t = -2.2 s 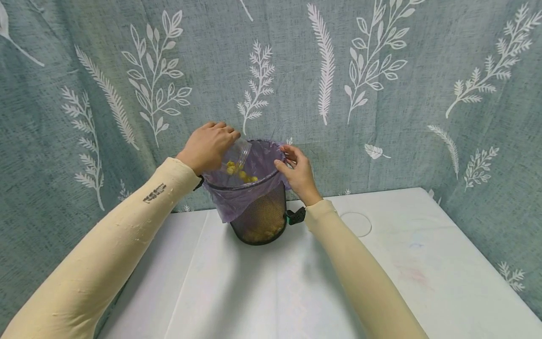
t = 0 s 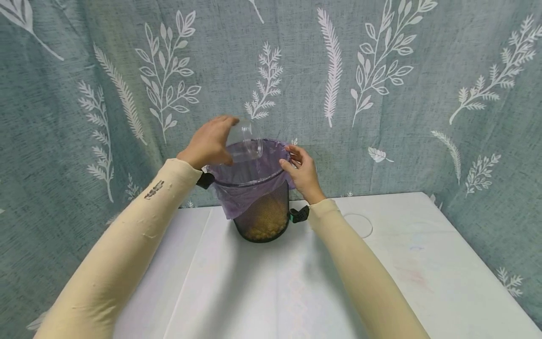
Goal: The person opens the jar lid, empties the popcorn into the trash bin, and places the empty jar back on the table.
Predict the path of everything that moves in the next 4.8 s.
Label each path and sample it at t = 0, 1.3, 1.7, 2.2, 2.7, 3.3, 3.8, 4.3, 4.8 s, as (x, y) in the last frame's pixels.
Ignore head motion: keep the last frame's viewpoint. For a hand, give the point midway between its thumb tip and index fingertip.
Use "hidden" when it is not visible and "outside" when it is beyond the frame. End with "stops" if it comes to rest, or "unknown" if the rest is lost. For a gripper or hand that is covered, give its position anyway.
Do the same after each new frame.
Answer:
clear plastic jar: (242, 143) (236, 137) (238, 137) (257, 174) (285, 240) (299, 269) (305, 279) stops
left hand: (228, 142) (230, 139) (233, 138) (252, 177) (279, 243) (293, 272) (296, 282) stops

